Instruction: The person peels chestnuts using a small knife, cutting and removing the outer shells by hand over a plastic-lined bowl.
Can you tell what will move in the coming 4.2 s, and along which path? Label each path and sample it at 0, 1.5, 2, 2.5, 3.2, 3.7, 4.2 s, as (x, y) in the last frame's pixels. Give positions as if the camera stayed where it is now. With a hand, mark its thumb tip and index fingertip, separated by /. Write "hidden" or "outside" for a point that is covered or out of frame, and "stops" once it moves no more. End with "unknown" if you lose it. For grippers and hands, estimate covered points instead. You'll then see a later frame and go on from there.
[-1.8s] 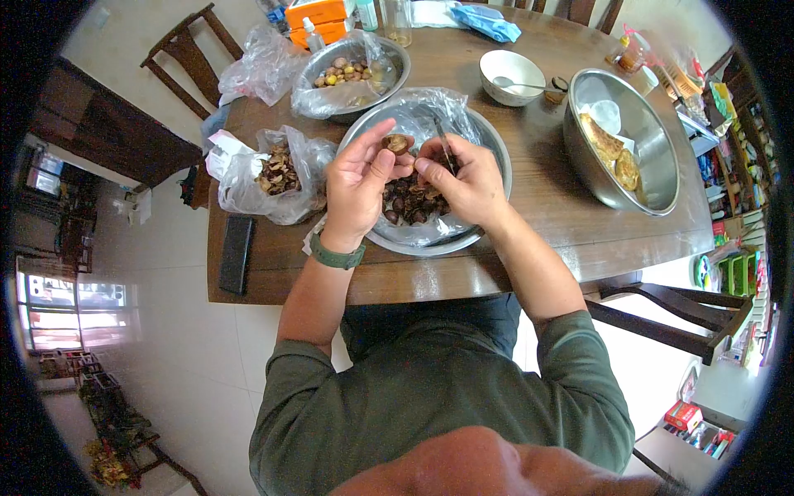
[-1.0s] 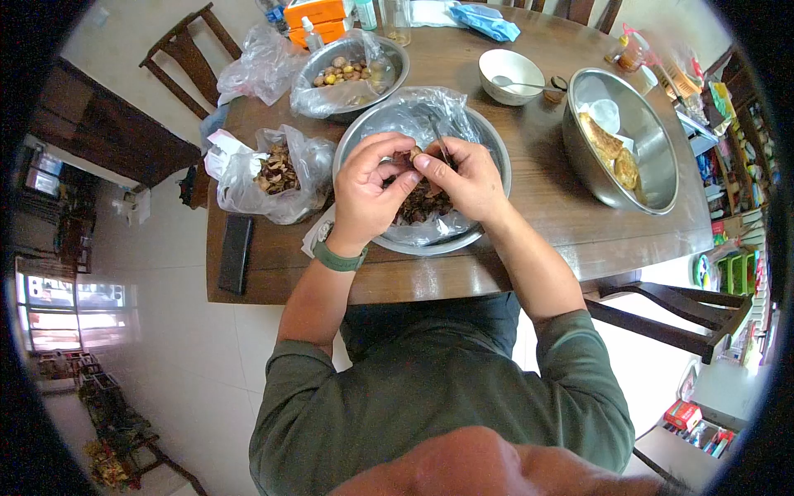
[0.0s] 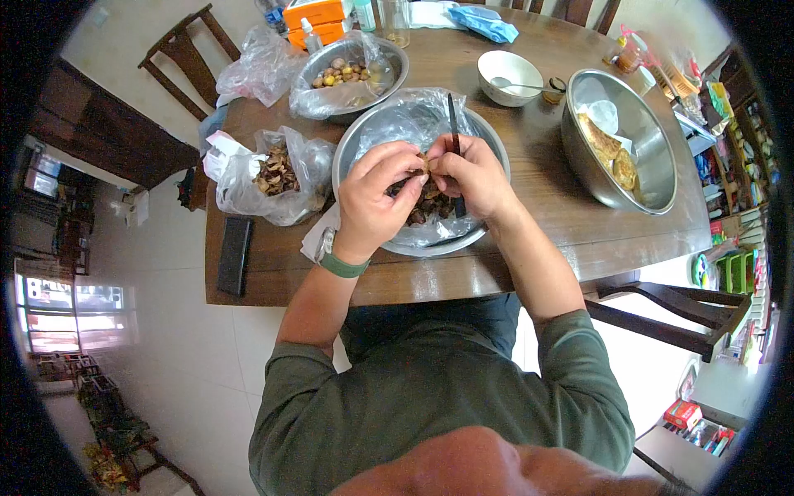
small black knife: (455, 144) (420, 156) (417, 152) (416, 161) (424, 152) (434, 152) (420, 160)
brown chestnut: (422, 166) (404, 167) (403, 163) (407, 170) (410, 164) (410, 162) (402, 168)
left hand: (419, 178)/(417, 162) (414, 173)/(409, 156) (411, 171)/(409, 153) (407, 177)/(414, 172) (392, 153)/(415, 150) (393, 154)/(416, 148) (384, 154)/(408, 137)
right hand: (431, 161)/(430, 159) (410, 171)/(432, 172) (410, 172)/(422, 173) (405, 181)/(418, 179) (402, 181)/(427, 161) stops

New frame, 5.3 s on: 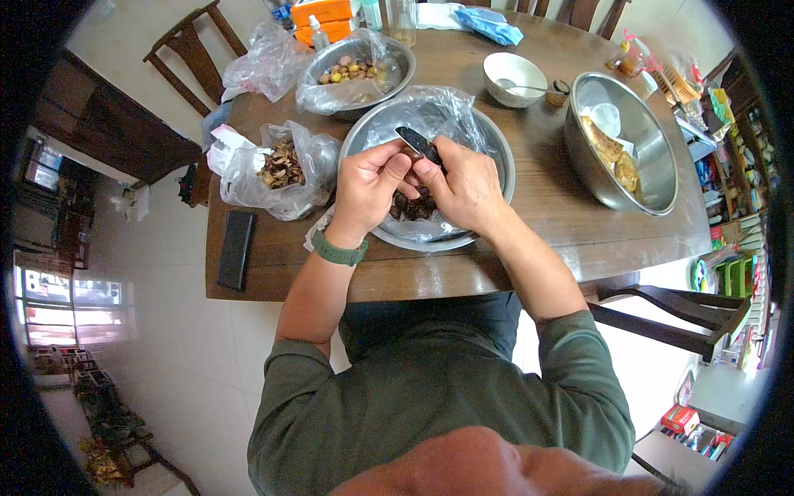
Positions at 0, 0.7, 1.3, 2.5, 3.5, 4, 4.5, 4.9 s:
small black knife: (427, 149) (430, 151) (430, 147) (429, 147) (425, 143) (422, 143) (440, 141) (450, 148)
left hand: (407, 156)/(419, 142) (411, 163)/(420, 147) (415, 162)/(411, 142) (413, 162)/(407, 138) (408, 158)/(400, 140) (404, 157)/(404, 143) (404, 150)/(410, 129) (409, 156)/(417, 131)
right hand: (413, 164)/(440, 164) (414, 167)/(435, 166) (416, 163)/(437, 163) (418, 163)/(429, 169) (412, 159)/(443, 162) (408, 161)/(444, 165) (416, 163)/(437, 150) (418, 165)/(425, 140)

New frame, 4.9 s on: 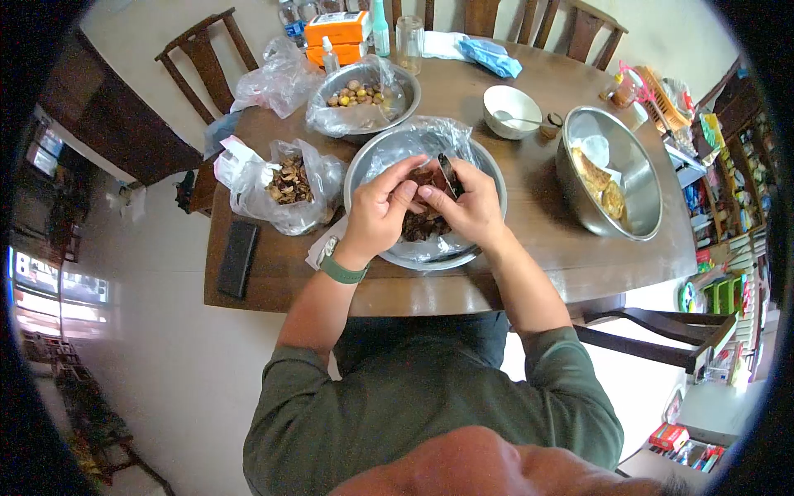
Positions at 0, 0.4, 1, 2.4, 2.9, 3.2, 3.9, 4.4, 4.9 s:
small black knife: (452, 177) (455, 179) (457, 161) (447, 158) (437, 165) (432, 166) stops
left hand: (414, 183)/(422, 161) (414, 184)/(410, 169) (405, 184)/(398, 179) (416, 160)/(425, 151) (410, 169)/(418, 155) (413, 173)/(422, 165) (414, 174)/(419, 167) (413, 177)/(415, 168) (415, 186)/(420, 164)
right hand: (422, 191)/(429, 169) (425, 191)/(430, 171) (428, 180)/(421, 171) (427, 176)/(442, 156) (421, 179)/(441, 173) (420, 180)/(440, 179) (420, 182)/(443, 182) (419, 181)/(443, 185) (419, 184)/(444, 188)

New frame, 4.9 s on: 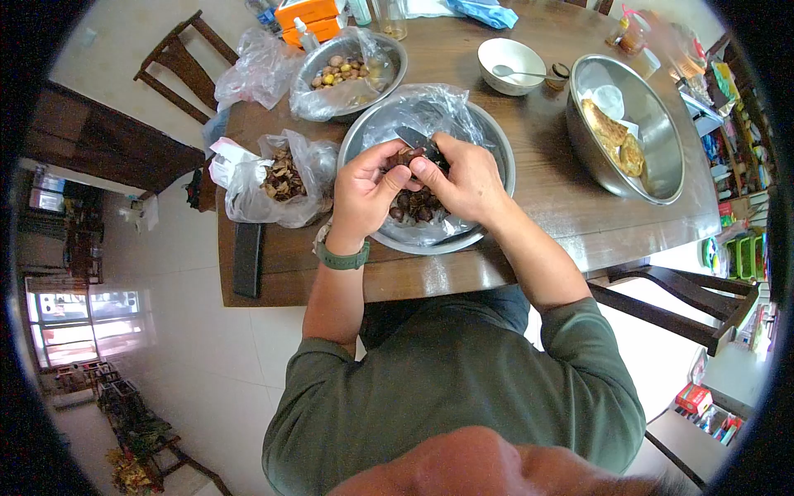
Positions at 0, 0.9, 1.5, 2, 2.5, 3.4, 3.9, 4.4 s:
left hand: (406, 169)/(410, 143) (399, 166)/(404, 160) (393, 153)/(405, 137) (389, 153)/(396, 135) (397, 155)/(403, 140) (396, 159)/(396, 142) stops

